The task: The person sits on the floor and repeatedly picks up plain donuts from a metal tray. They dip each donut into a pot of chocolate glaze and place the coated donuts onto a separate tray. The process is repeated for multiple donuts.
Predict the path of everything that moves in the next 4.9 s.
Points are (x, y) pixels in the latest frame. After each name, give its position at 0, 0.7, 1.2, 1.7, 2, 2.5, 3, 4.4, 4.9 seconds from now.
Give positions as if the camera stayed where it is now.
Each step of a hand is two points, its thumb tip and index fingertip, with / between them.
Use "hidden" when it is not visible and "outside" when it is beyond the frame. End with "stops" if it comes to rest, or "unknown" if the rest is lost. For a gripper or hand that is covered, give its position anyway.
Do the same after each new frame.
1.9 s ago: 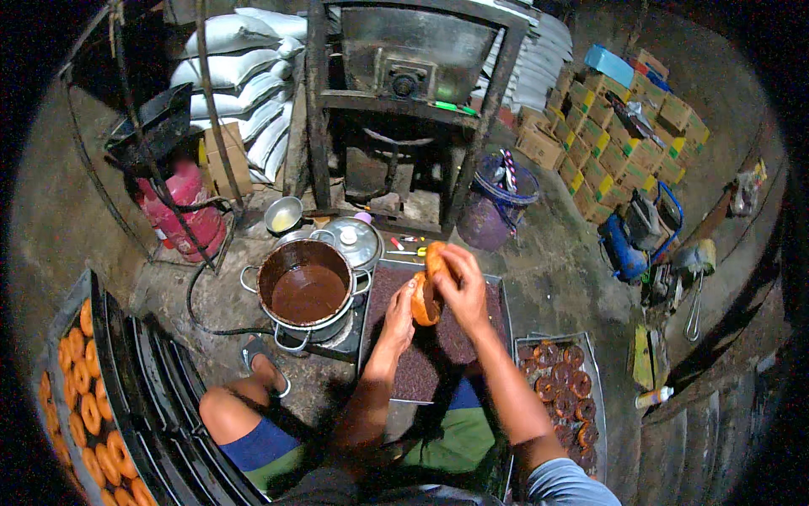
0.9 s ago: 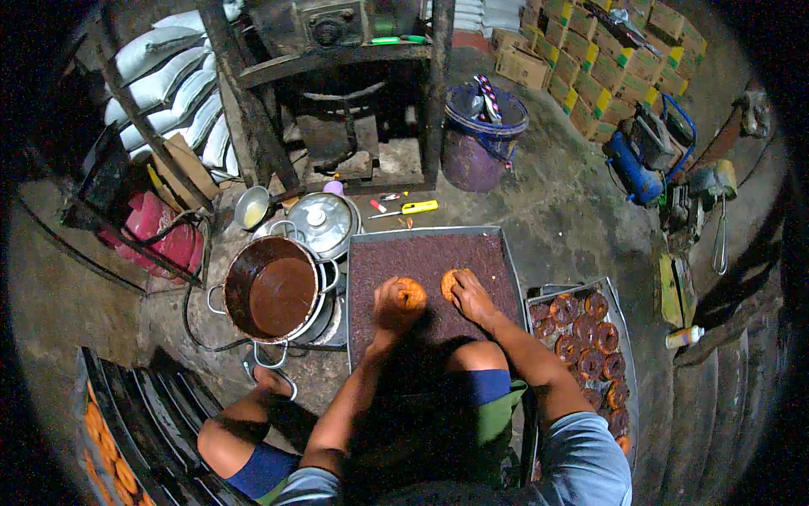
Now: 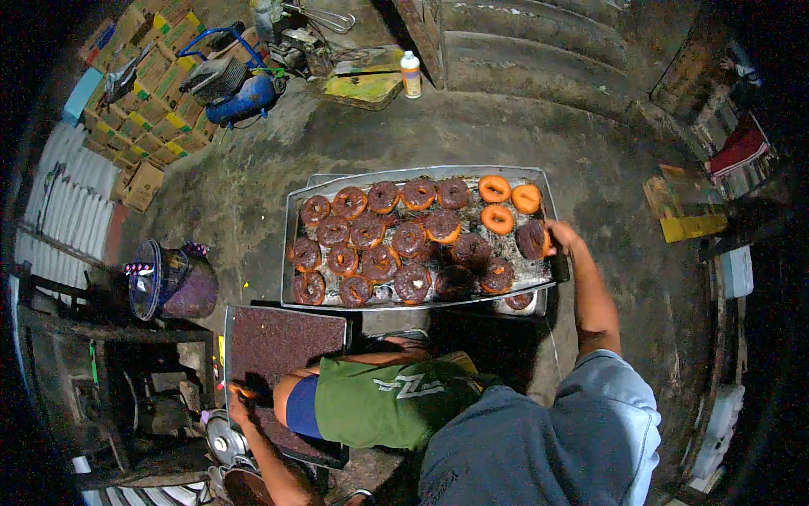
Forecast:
ring donut: (243, 391) (437, 246) hidden hidden hidden hidden hidden hidden hidden
ring donut: (527, 199) (527, 199) (527, 199) (518, 179) (293, 265) (222, 459) (273, 500) (200, 484) (196, 411)
ring donut: (498, 219) (498, 219) (492, 217) (397, 242) (294, 271) (235, 453) outside (229, 453) (233, 417)
left hand: (236, 385)/(238, 385) (410, 258)/(415, 253) (384, 261)/(383, 252) (349, 265)/(352, 255) (258, 276)/(288, 253) (221, 457)/(216, 438) outside (221, 472)/(214, 453) (238, 414)/(223, 420)
right hand: (538, 227)/(535, 234) (458, 248)/(445, 232) (503, 213)/(499, 199) (512, 193)/(524, 168) (315, 271)/(302, 226) (227, 455)/(206, 427) (273, 487)/(265, 494) (214, 466)/(200, 457) (200, 379)/(203, 386)

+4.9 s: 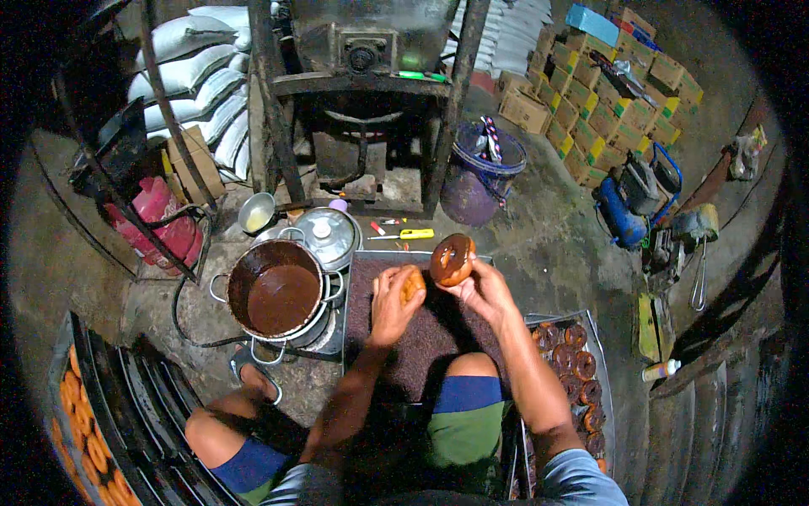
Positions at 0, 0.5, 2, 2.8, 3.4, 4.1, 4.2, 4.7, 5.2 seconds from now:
ring donut: (451, 259) (453, 305) (595, 473) hidden hidden hidden hidden hidden hidden
ring donut: (411, 285) (412, 323) (578, 440) hidden hidden hidden hidden hidden hidden
ring donut: (597, 470) (597, 470) (597, 470) hidden hidden (301, 326) (291, 328) (278, 299) (300, 278)
ring donut: hidden hidden hidden hidden (117, 484) (288, 344) (278, 343) (231, 360) (266, 318)
left hand: (416, 291)/(404, 270) (408, 326)/(407, 309) (573, 434)/(576, 432) (253, 206)/(253, 165) (131, 482)/(121, 480) (256, 332)/(283, 308) (250, 339)/(270, 319) (208, 374)/(213, 356) (241, 321)/(251, 303)
right hand: (469, 258)/(456, 256) (454, 310)/(453, 306) (588, 455)/(583, 443) (574, 420)/(578, 417) (632, 375)/(626, 372) (303, 350)/(286, 305) (293, 343)/(269, 304) (283, 302)/(270, 286) (298, 278)/(285, 265)

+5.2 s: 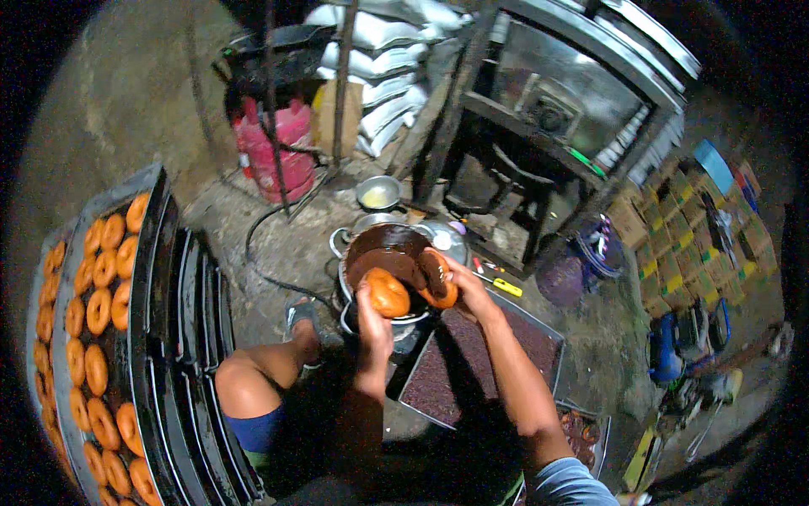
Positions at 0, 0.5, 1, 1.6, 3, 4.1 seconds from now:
ring donut: (436, 277) (538, 329) (559, 329) (547, 335) (566, 493) outside
ring donut: (384, 293) (509, 316) (520, 332) (521, 341) (475, 346) (580, 332)
left hand: (361, 284)/(373, 272) (501, 305)/(512, 297) (515, 306)/(530, 313) (520, 356)/(536, 333) (469, 354)/(473, 343) (576, 325)/(569, 325)
right hand: (443, 277)/(432, 259) (532, 328)/(544, 305) (544, 343)/(554, 328) (550, 336)/(543, 328) (563, 505)/(564, 500) outside

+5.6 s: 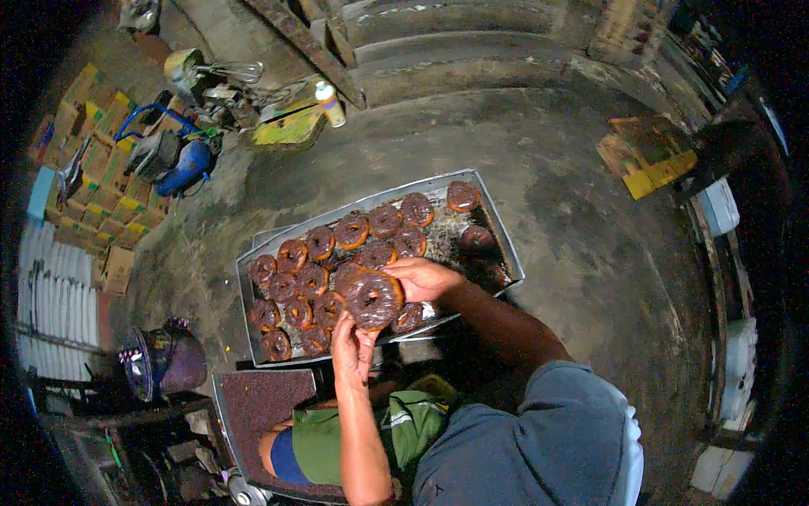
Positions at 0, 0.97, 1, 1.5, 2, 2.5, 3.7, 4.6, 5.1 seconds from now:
ring donut: (372, 299) (469, 221) (469, 219) hidden hidden hidden hidden hidden hidden
metal tray of plain donuts: hidden hidden hidden outside outside outside outside outside (326, 217)
left hand: (351, 315)/(354, 299) (254, 386)/(253, 368) (254, 388)/(252, 370) (183, 483)/(179, 459) outside unknown
right hand: (386, 270)/(369, 278) (459, 220)/(464, 216) (458, 218)/(462, 215) (374, 226)/(368, 211) outside (216, 499)/(203, 488) outside outside (359, 253)/(360, 247)

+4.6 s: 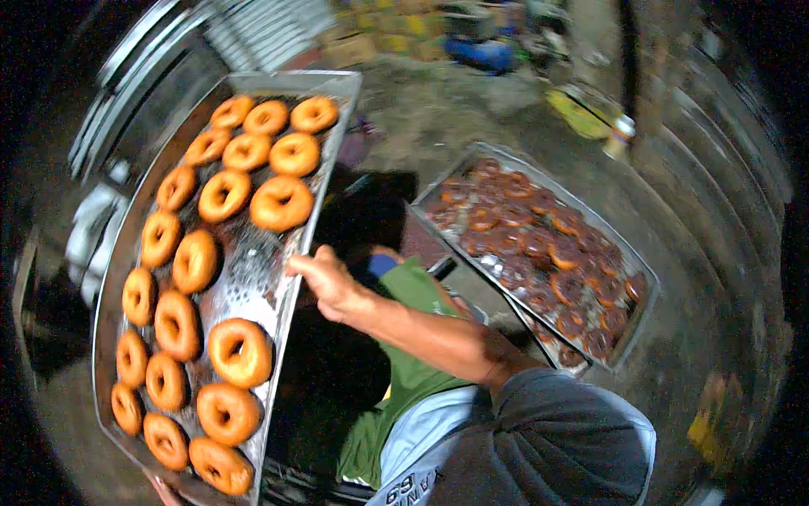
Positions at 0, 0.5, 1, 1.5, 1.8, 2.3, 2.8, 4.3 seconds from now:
metal tray of plain donuts: (215, 272) (565, 184) (551, 242) (542, 220) (540, 223) (536, 223) (543, 232) (544, 213)
metal tray of chocolate donuts: (537, 250) (537, 250) hidden hidden hidden hidden (444, 207) (454, 219)
left hand: (167, 475)/(167, 458) (409, 174)/(414, 155) (431, 170)/(448, 156) (453, 175)/(467, 159) (457, 168)/(472, 156) (442, 169)/(442, 160) (431, 189)/(429, 190) (455, 191)/(454, 191)
right hand: (290, 266)/(290, 270) (567, 228)/(569, 226) (507, 287)/(503, 284) (532, 288)/(521, 292) (534, 289)/(521, 288) (534, 294)/(521, 293) (534, 289)/(518, 288) (533, 294)/(521, 296)

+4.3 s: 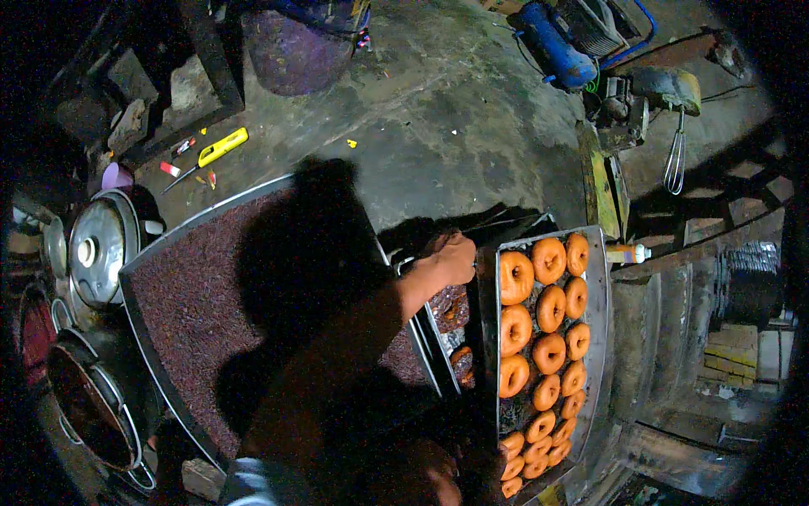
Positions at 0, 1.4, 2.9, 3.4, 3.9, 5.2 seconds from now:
metal tray of plain donuts: (546, 354) (523, 360) (520, 371) (522, 375) (542, 357) (542, 357)
left hand: (466, 266)/(459, 255) (484, 243)/(464, 242) (592, 458)/(585, 435) (575, 478)/(572, 453) unknown
right hand: (495, 443)/(479, 433) (444, 456)/(447, 444) (524, 473)/(516, 473) (529, 474)/(527, 474) (519, 396)/(526, 389) (479, 246)/(504, 213)

